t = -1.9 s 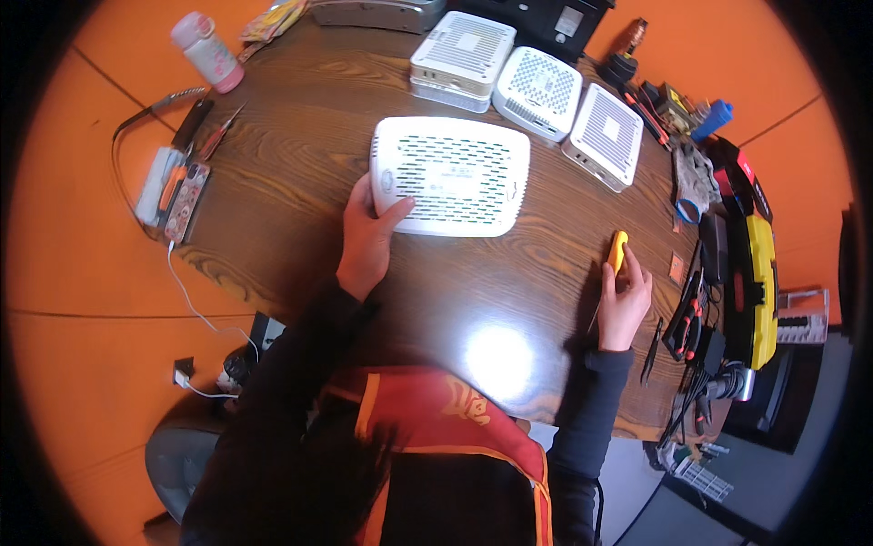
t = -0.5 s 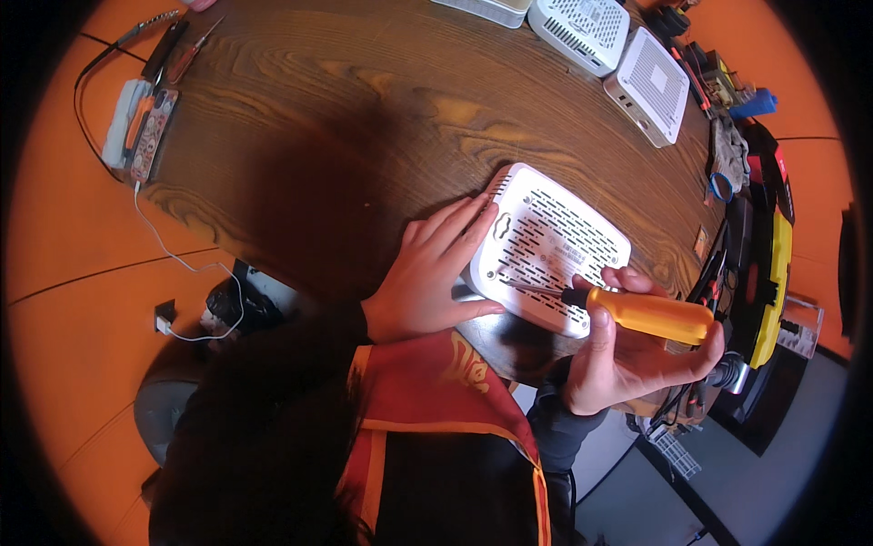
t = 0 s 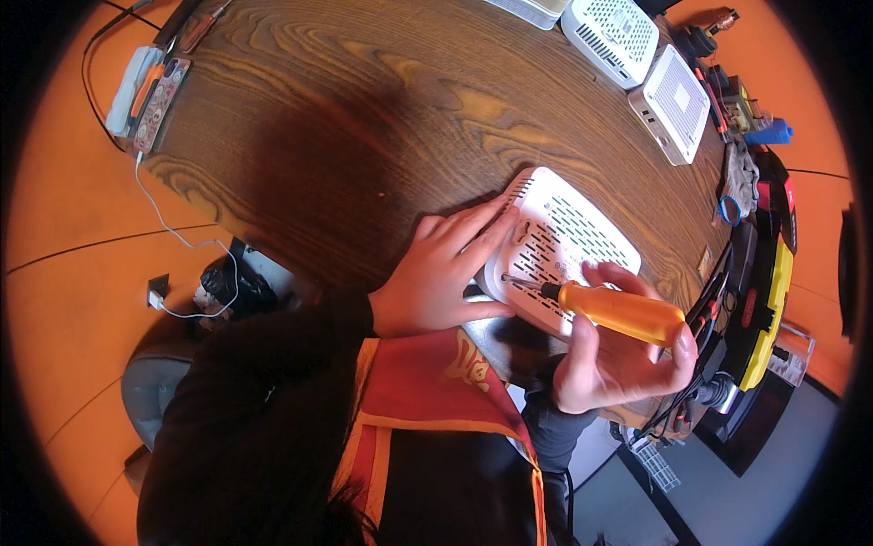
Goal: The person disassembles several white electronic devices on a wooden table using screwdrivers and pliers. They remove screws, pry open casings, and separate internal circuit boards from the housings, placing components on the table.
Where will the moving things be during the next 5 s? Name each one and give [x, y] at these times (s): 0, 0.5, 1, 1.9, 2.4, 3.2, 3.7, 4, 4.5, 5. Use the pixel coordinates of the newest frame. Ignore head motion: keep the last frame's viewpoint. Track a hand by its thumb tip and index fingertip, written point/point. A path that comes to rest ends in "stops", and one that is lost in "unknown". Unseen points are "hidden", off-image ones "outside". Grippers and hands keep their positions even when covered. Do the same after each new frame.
yellow-handled screwdriver: [593, 302] [591, 339] [616, 361] [596, 362] [596, 521] [622, 410] [616, 342] [616, 344] [663, 312] [669, 309]
left hand: [500, 311]/[511, 209] [503, 314]/[514, 210] [502, 313]/[512, 212] [500, 312]/[516, 209] [519, 294]/[528, 274] [519, 293]/[528, 271] [514, 293]/[526, 274] [515, 305]/[526, 283] [500, 281]/[519, 250] [519, 282]/[521, 269]
right hand: [572, 307]/[689, 322] [575, 358]/[653, 331] [733, 293]/[662, 307] [715, 346]/[624, 354] [693, 397]/[650, 313] [644, 331]/[682, 220] [621, 299]/[668, 216] [619, 289]/[686, 221] [711, 302]/[735, 277] [711, 306]/[733, 285]

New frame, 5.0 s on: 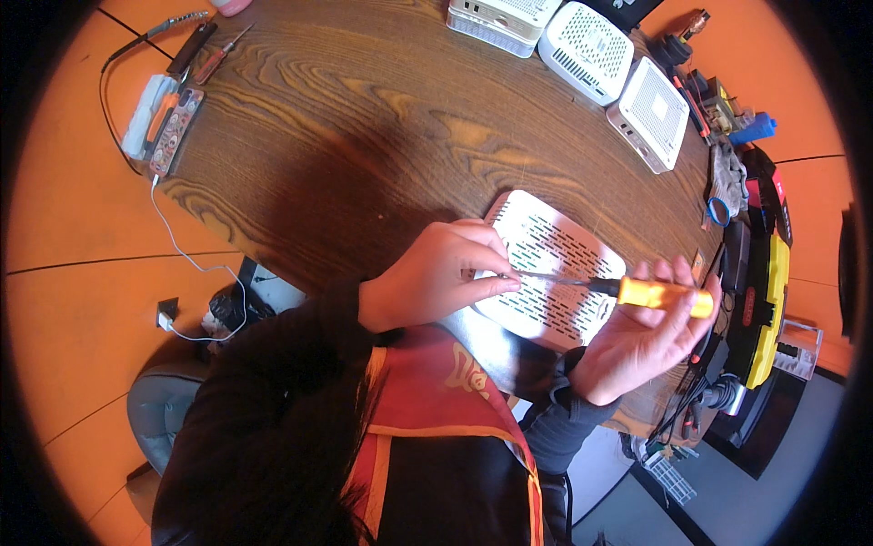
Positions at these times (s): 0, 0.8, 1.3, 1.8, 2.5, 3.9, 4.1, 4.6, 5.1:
white top cover with logo and blue sticker: hidden hidden hidden hidden hidden hidden hidden [573, 217] [552, 239]
yellow-handled screwdriver: [634, 291] [717, 278] [684, 259] [644, 260] [637, 289] stops
red-handled screwdriver: [217, 57] [217, 57] [217, 57] [217, 57] [217, 57] [555, 350] [580, 357] [575, 374] [576, 375]
left hand: [508, 292]/[509, 280] [463, 252]/[482, 221] [452, 317]/[497, 248] [459, 300]/[508, 250] [489, 321]/[529, 265] [463, 290]/[493, 258] [477, 252]/[480, 202] [471, 262]/[469, 193] [490, 273]/[481, 203]
right hand: [694, 297]/[717, 276] [705, 268]/[705, 275] [671, 253]/[677, 260] [650, 257]/[677, 251] [651, 301]/[672, 284] [560, 317]/[580, 326] [595, 326]/[595, 348] [595, 339]/[591, 354] [585, 348]/[596, 355]

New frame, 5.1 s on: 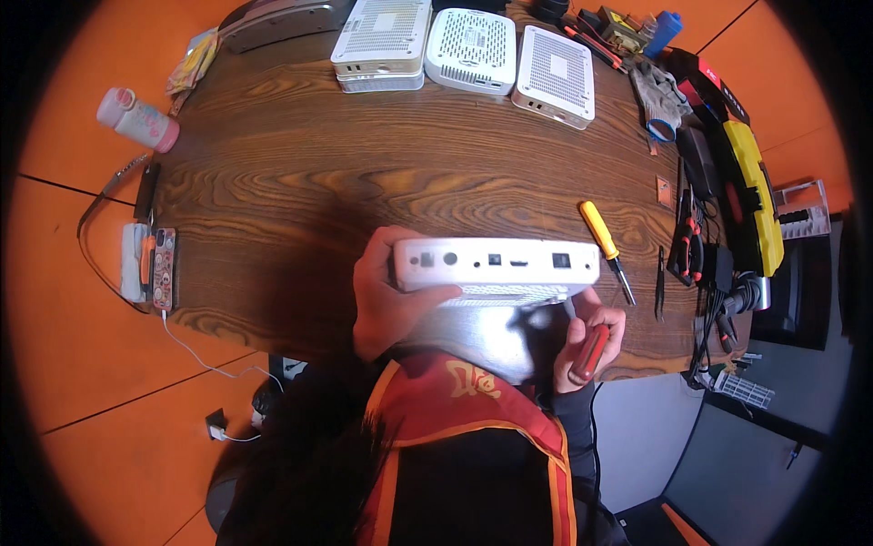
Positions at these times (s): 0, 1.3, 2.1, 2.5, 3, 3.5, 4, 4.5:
white rounded set-top box base with vent slots: [496, 270] [489, 279] [499, 321] stops
white top cover with logo and blue sticker: [496, 242] [495, 249] [491, 263] stops
red-handled screwdriver: [587, 344] [714, 353] [605, 335] [619, 343] [624, 338] [634, 318] [634, 305] [636, 318]
left hand: [456, 292]/[422, 240] [451, 311]/[426, 255] [444, 314]/[472, 301] [426, 317]/[459, 298] [449, 339]/[451, 231] [447, 332]/[457, 231] [447, 329]/[451, 224] [448, 327]/[452, 225]
right hand: [571, 320]/[591, 321] [730, 381]/[723, 292] [600, 341]/[605, 305] [636, 338]/[626, 321] [630, 326]/[636, 317] [648, 303]/[642, 305] [653, 293]/[642, 302] [640, 307]/[640, 303]

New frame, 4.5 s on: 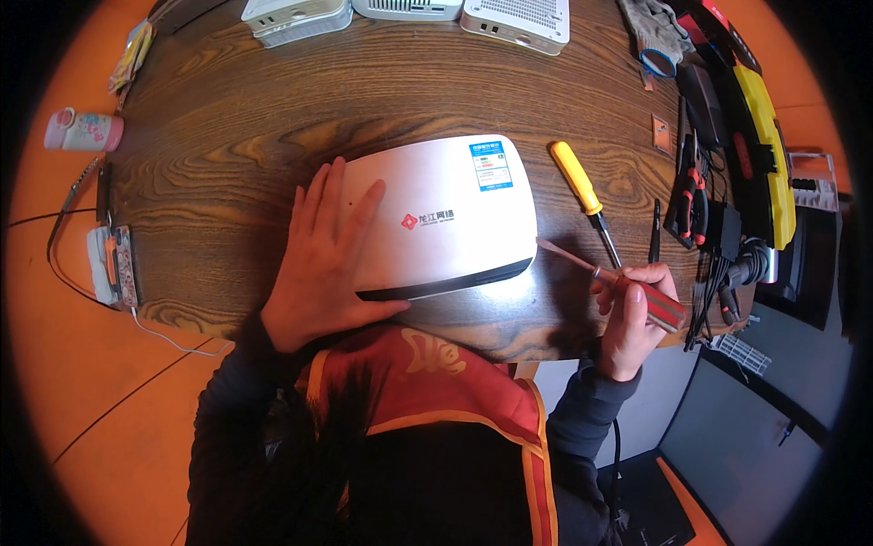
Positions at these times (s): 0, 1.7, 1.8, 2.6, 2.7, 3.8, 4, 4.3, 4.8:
white rounded set-top box base with vent slots: [450, 288] [371, 285] [371, 285] [371, 285] [371, 285] [433, 207] [435, 206] [428, 205] [434, 219]
white top cover with logo and blue sticker: [435, 217] [456, 203] [447, 195] [277, 208] [280, 211] [269, 216] stops
green circuit board: hidden hidden hidden [432, 212] [432, 212] [452, 204] [453, 204] [451, 202] [445, 220]
red-handled screwdriver: [625, 285] [579, 262] [585, 264] [607, 292] [605, 290] [603, 301] [604, 301] [607, 302] [612, 301]
left hand: [395, 299]/[382, 182] [383, 180]/[364, 179] [366, 156]/[356, 162] [209, 194]/[210, 197] [214, 196]/[215, 199] [436, 277]/[419, 221] [434, 274]/[419, 212] [431, 266]/[411, 204] [438, 292]/[423, 240]
right hand: [627, 282]/[628, 274] [588, 244]/[578, 250] [605, 252]/[590, 256] [651, 279]/[624, 282] [648, 278]/[622, 280] [640, 294]/[615, 290] [640, 292]/[614, 292] [646, 297]/[621, 292] [651, 297]/[627, 293]

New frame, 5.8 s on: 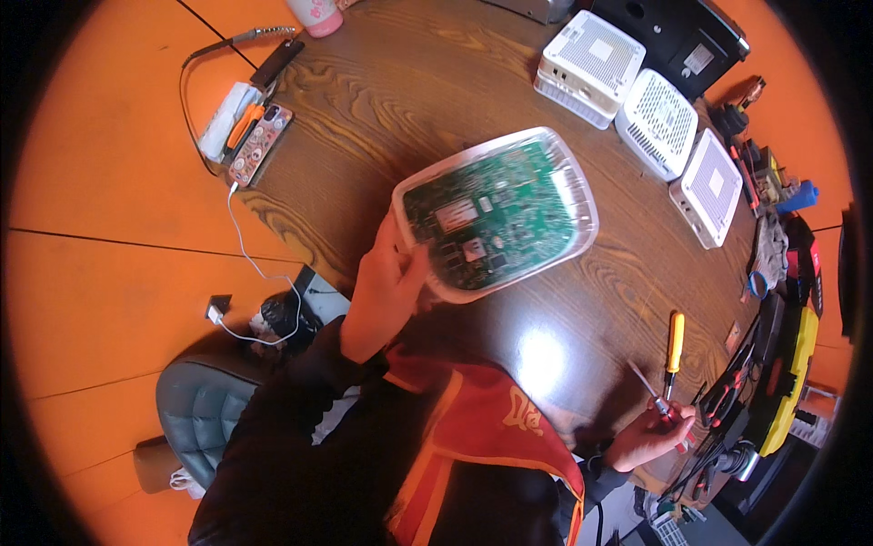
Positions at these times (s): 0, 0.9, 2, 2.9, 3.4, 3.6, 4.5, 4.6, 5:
white rounded set-top box base with vent slots: [495, 214] [451, 109] [463, 25] stops
white top cover with logo and blue sticker: [443, 289] [372, 155] [427, 68] stops
green circuit board: [491, 216] [453, 108] [464, 26] stops
red-handled screwdriver: [666, 411] [655, 406] [650, 382] [657, 220] [636, 165] [610, 183] [607, 164] [627, 171] [736, 339]
white rectangular set-top box with grid vents: [592, 59] [592, 59] [595, 47] [516, 270] [521, 271] [521, 272] [523, 274] [520, 271] [523, 257]
left hand: [429, 250]/[414, 212] [456, 170]/[453, 122] [592, 81]/[568, 40] [453, 315]/[492, 272] [458, 314]/[498, 276] [458, 315]/[499, 277] [458, 319]/[498, 278] [453, 314]/[493, 277] [447, 290]/[483, 247]
right hand: [692, 419]/[677, 414] [685, 408]/[666, 409] [678, 388]/[662, 389] [657, 225]/[662, 212] [623, 178]/[621, 180] [603, 182]/[602, 195] [608, 164]/[607, 164] [642, 173]/[629, 184] [740, 334]/[753, 333]

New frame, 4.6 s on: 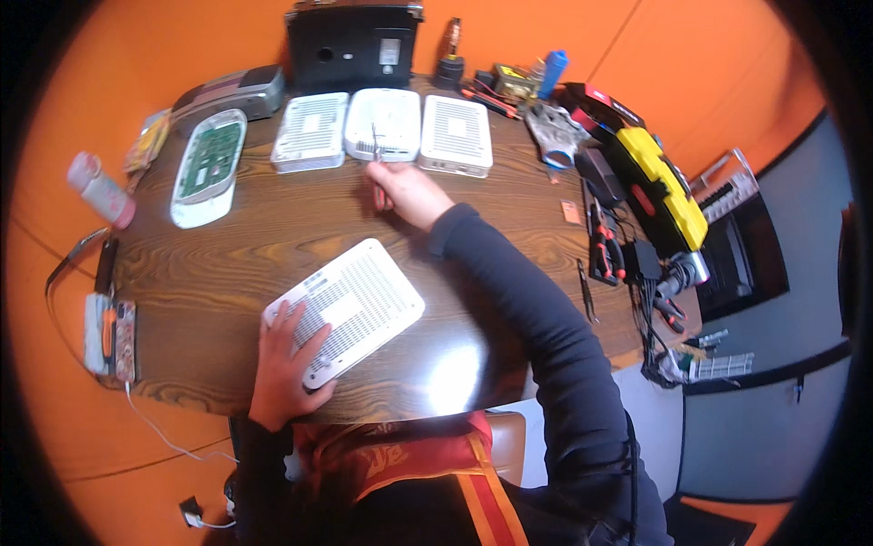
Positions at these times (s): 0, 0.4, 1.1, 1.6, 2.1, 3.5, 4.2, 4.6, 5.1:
yellow-handled screwdriver: [520, 266] [520, 266] [520, 266] [520, 266] [499, 245] [526, 240] [507, 230] [470, 223] [467, 219]
red-handled screwdriver: [379, 180] [583, 210] [565, 231] [528, 234] [476, 252] stops
white rectangular set-top box with grid vents: [344, 313] [340, 301] [402, 297] stops
left hand: [328, 381]/[328, 331] [310, 366]/[302, 314] [399, 371]/[398, 325] [444, 419]/[449, 363] [438, 420]/[445, 371] [437, 391]/[450, 357] [453, 414]/[450, 352] [455, 317]/[438, 258] [458, 316]/[441, 257]
right hand: [385, 172]/[385, 188] [579, 204]/[588, 193] [558, 231]/[573, 184] [505, 234]/[545, 190] [474, 260]/[496, 232] [507, 229]/[575, 200] [510, 210]/[550, 186] [492, 176]/[484, 177] [488, 165]/[471, 178]

